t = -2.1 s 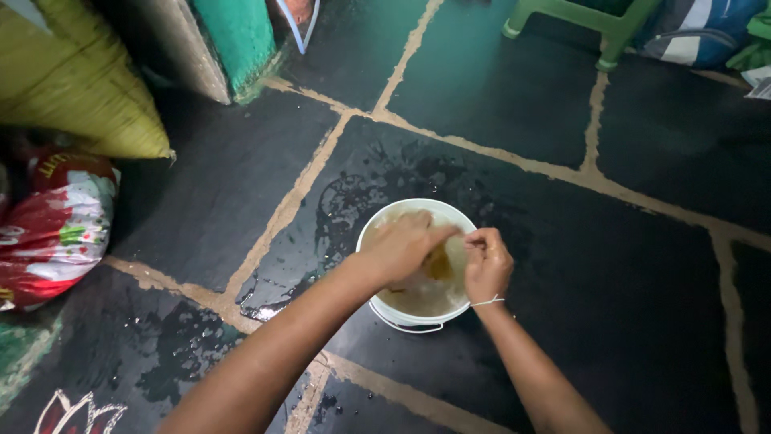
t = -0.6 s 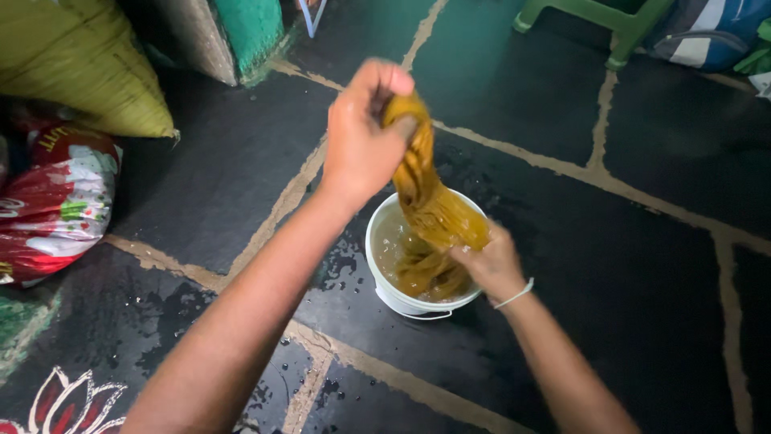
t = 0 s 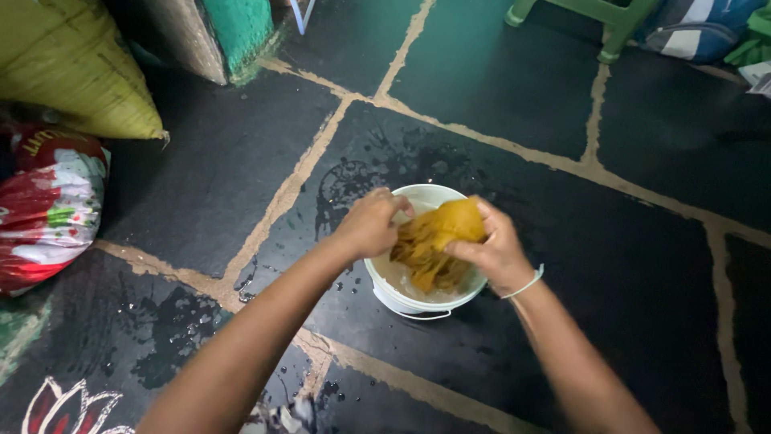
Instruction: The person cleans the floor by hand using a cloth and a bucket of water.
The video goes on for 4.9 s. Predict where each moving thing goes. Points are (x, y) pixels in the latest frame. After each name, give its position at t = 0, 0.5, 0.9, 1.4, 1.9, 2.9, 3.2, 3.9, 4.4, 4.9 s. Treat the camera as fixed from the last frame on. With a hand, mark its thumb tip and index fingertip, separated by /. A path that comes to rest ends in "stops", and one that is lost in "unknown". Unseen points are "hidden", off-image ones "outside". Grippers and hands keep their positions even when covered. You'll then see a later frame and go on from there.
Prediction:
yellow cloth: (437, 242) (418, 259) (432, 260) (457, 261) (459, 249) (456, 257) (458, 263) (437, 286) (443, 277) (453, 243)
left hand: (388, 227)/(407, 215) (397, 228)/(395, 208) (395, 247)/(378, 227) (439, 197)/(451, 197) (481, 272)/(472, 230) (471, 273)/(470, 242) (473, 291)/(480, 262) (451, 246)/(443, 243) (467, 278)/(477, 273) (458, 276)/(445, 226)
right hand: (447, 246)/(447, 217) (421, 279)/(420, 247) (429, 280)/(423, 274) (468, 273)/(460, 228) (474, 198)/(489, 178) (482, 180)/(452, 173) (450, 204)/(440, 190) (416, 193)/(425, 197) (463, 224)/(458, 211) (491, 188)/(493, 182)

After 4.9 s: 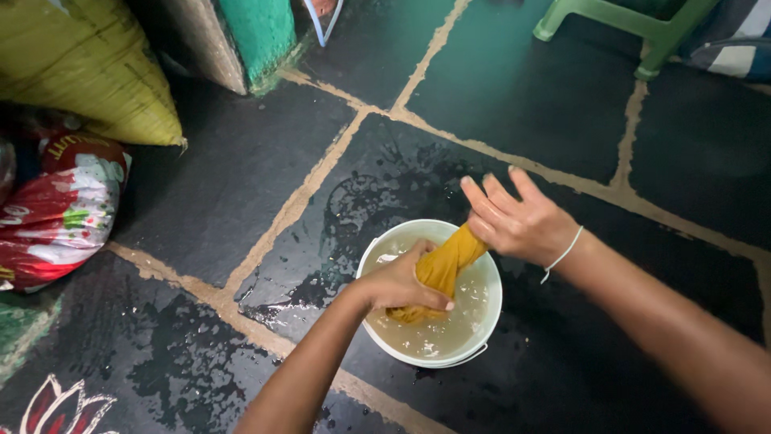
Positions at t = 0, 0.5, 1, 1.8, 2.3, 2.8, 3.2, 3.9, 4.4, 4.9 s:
yellow cloth: (440, 271) (445, 283) (445, 284) (416, 198) (451, 265) (440, 301) (441, 291) (445, 248) (475, 304) (472, 307)
left hand: (445, 305)/(437, 250) (422, 269)/(451, 226) (447, 241)/(445, 205) (444, 235)/(438, 225) (437, 310)/(441, 256) (424, 265)/(454, 240) (438, 244)/(445, 220) (420, 246)/(403, 229) (470, 277)/(498, 277) (457, 295)/(501, 296)
right hand: (479, 217)/(482, 211) (464, 319)/(454, 300) (435, 334)/(429, 319) (456, 203)/(439, 208) (486, 233)/(484, 226) (454, 350)/(438, 331) (431, 367)/(430, 346) (426, 313)/(429, 292) (543, 215)/(478, 174) (525, 195)/(463, 170)

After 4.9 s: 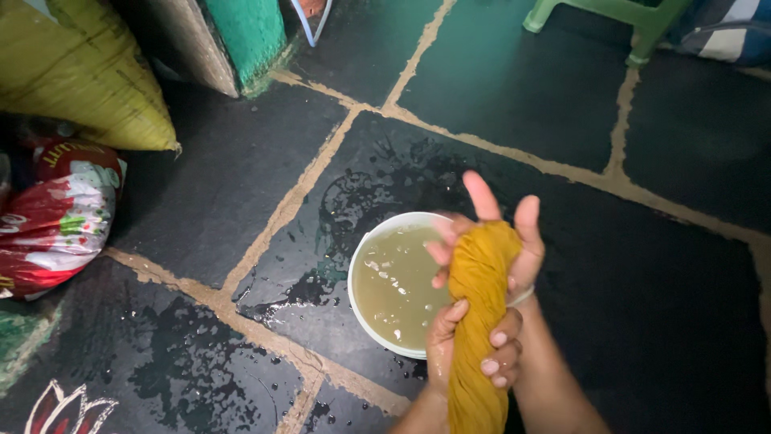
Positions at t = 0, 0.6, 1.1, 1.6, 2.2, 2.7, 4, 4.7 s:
yellow cloth: (478, 316) (458, 338) (498, 272) (674, 217) (679, 243) (661, 288) (720, 331) (760, 369)
white plastic bucket: (414, 286) (414, 286) (414, 286) (417, 279) (373, 238) (365, 222) stops
left hand: (463, 303)/(508, 303) (488, 292)/(481, 290) (508, 277)/(481, 258) (470, 328)/(483, 294) (443, 281)/(428, 253) (546, 276)/(529, 244) (734, 290)/(724, 311) (745, 298)/(718, 305)
right hand: (531, 201)/(467, 177) (425, 218)/(416, 228) (508, 239)/(531, 235) (674, 223)/(689, 200) (706, 243)/(700, 216) (664, 273)/(668, 266) (734, 339)/(734, 321) outside

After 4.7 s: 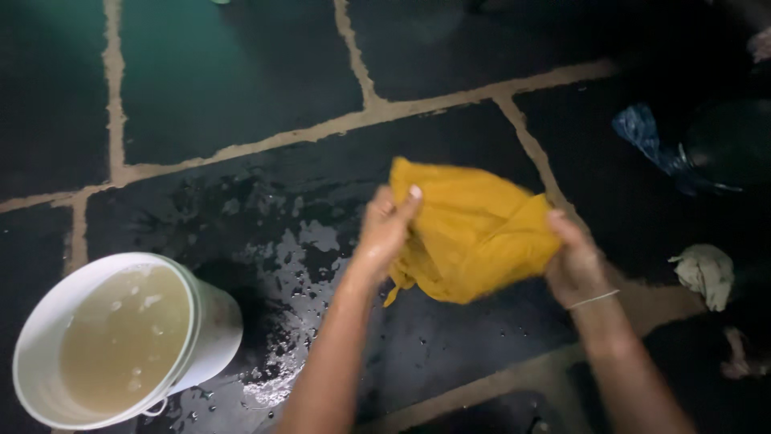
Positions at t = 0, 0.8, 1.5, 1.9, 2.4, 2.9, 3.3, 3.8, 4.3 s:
yellow cloth: (470, 235) (458, 218) (554, 168) (532, 215) (567, 144) (399, 95) (317, 132) (567, 194) (609, 293)
left hand: (421, 192)/(418, 206) (272, 144)/(274, 142) (366, 218)/(359, 213) (351, 223)/(331, 201) (354, 203)/(316, 188) (355, 194)/(321, 186) (350, 192)/(317, 185) (345, 203)/(311, 189) (362, 280)/(311, 233)
right hand: (552, 219)/(526, 216) (671, 173)/(697, 157) (576, 177)/(587, 169) (511, 203)/(540, 191) (540, 140)/(558, 122) (368, 110)/(370, 85) (331, 150)/(318, 134) (555, 217)/(567, 199) (570, 267)/(590, 256)

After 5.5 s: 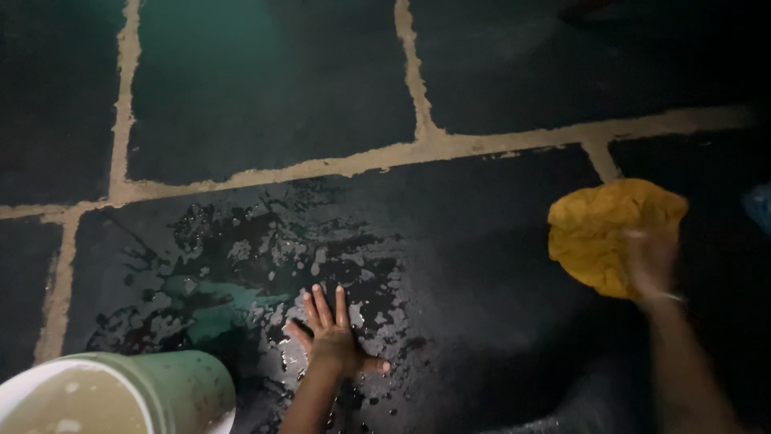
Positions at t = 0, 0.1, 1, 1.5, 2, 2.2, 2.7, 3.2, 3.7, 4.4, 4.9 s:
yellow cloth: (612, 235) (605, 216) (588, 272) outside (416, 249) (408, 240) (637, 362) (519, 202) (477, 228) (575, 412) (473, 306)
left hand: (388, 373)/(334, 288) (388, 372)/(333, 287) (389, 369)/(334, 283) (387, 368)/(332, 285) (390, 367)/(335, 282) (387, 366)/(333, 282) (381, 376)/(333, 302) (364, 406)/(310, 338) (364, 402)/(313, 330) (368, 401)/(314, 329) (361, 397)/(310, 328)
right hand: (628, 232)/(642, 231) (571, 211)/(599, 194) (548, 293)/(559, 258) (574, 384)/(603, 364) (401, 260)/(414, 237) (432, 246)/(431, 230) (664, 367)/(694, 358) (477, 202)/(499, 177) (456, 256)/(463, 222) (533, 401)/(568, 395) (450, 326)/(462, 293)

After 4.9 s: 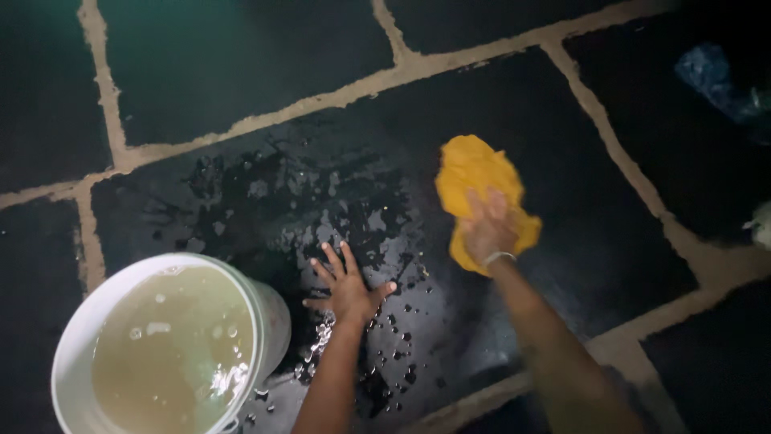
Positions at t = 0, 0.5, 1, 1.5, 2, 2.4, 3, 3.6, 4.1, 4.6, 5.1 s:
yellow cloth: (482, 201) (554, 300) (455, 300) (466, 297) (467, 273) (466, 266) (473, 268) outside outside outside (525, 292)
white plastic bucket: (169, 346) (169, 346) (144, 395) (151, 423) outside outside outside outside stops
left hand: (397, 290)/(341, 242) (383, 360)/(370, 303) outside outside outside outside outside outside outside outside outside/(201, 414)
right hand: (464, 224)/(471, 192) (510, 294)/(547, 282) (401, 310)/(443, 275) (407, 305)/(455, 265) (410, 283)/(453, 244) (411, 273)/(452, 238) (448, 267)/(470, 241) outside/(148, 397) outside outside (531, 321)/(518, 290)

